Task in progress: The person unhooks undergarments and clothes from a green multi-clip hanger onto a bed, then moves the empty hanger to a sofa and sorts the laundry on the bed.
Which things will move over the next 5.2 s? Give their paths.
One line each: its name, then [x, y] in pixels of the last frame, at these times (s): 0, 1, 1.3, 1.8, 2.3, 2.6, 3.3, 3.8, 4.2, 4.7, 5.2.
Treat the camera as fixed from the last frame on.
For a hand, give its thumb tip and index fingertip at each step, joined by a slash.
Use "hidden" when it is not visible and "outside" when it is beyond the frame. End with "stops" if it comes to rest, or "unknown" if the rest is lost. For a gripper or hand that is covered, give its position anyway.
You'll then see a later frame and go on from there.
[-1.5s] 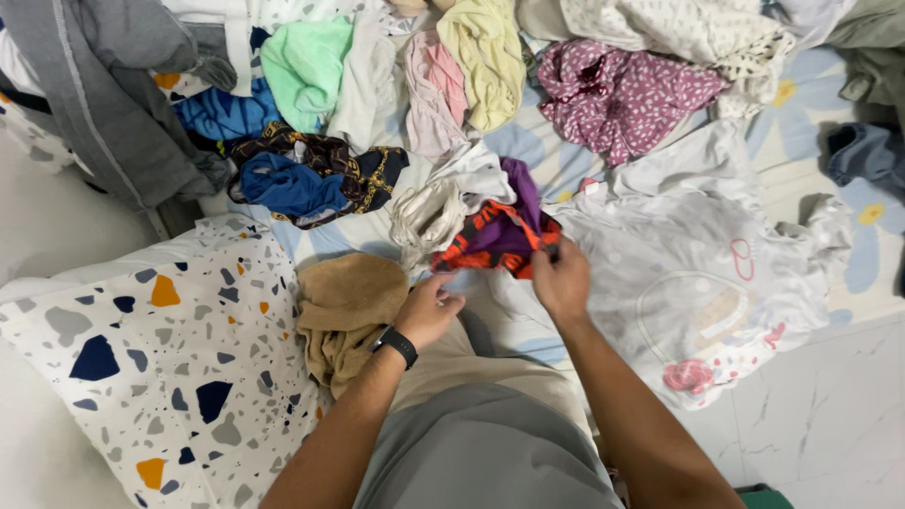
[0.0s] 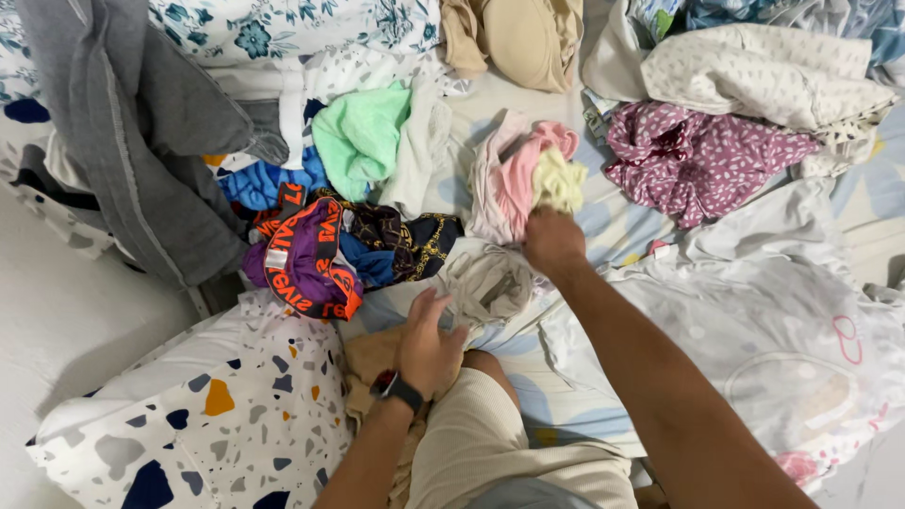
pale yellow underwear: [557, 184] [495, 224] [620, 327] [554, 280] stops
light pink underwear: [509, 177] [534, 234] [563, 227] [525, 180] stops
off-white underwear: [485, 281] [513, 295] [536, 282] [449, 266] [512, 336] [549, 299] [477, 244] stops
gray garment with white trim: [134, 127] [134, 127] [134, 127] [134, 127] [134, 127] [134, 127] [134, 127] [127, 99] [374, 357] [697, 505] outside
left hand: [466, 328]/[449, 296] [495, 316]/[476, 286] [466, 300]/[464, 292] [525, 380]/[521, 376] [418, 426]/[441, 402] [410, 393]/[411, 392] [221, 209]/[183, 179] [188, 190]/[172, 169] [484, 426]/[485, 427] outside/[488, 434] [603, 344]/[609, 341]
right hand: [527, 246]/[536, 229] [542, 301]/[547, 265] [582, 270]/[581, 231] [531, 365]/[538, 318] [624, 387]/[611, 367] [696, 306]/[676, 252] [539, 259]/[584, 203] [666, 354]/[694, 334] [543, 308]/[505, 292] [807, 377]/[727, 341] outside

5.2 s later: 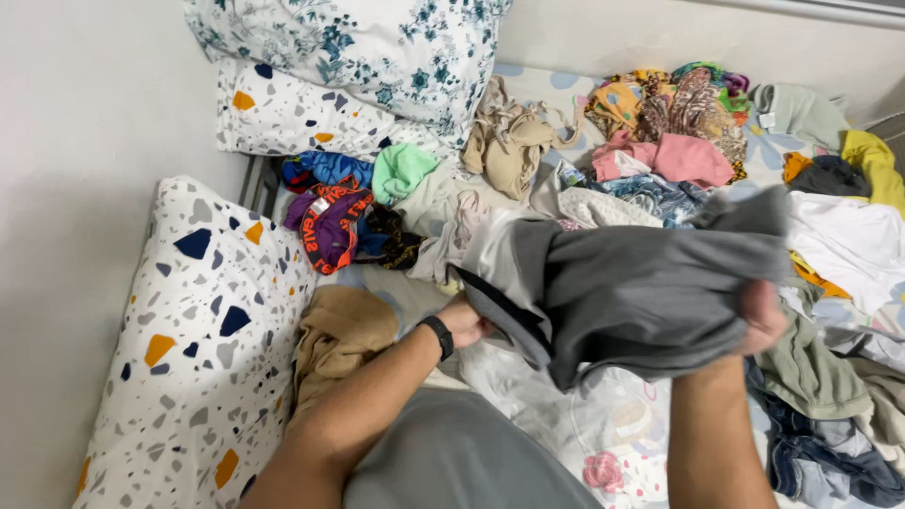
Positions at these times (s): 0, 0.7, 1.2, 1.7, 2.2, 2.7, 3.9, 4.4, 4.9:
gray garment with white trim: [622, 290] [548, 255] [575, 281] [583, 356] [519, 224] outside [492, 63] stops
left hand: [497, 299]/[501, 299] [533, 265]/[544, 249] [462, 258]/[462, 235] [548, 335]/[535, 315] [492, 251]/[492, 221] outside [602, 422]/[591, 403] [514, 446]/[511, 433] [534, 478]/[527, 465]
right hand: [763, 296]/[741, 243] [632, 331]/[598, 303] [638, 301]/[612, 278] [601, 349]/[594, 321] [559, 332]/[594, 284] [473, 250]/[508, 218] [690, 480]/[689, 451] [622, 461]/[613, 435] outside/[646, 481]

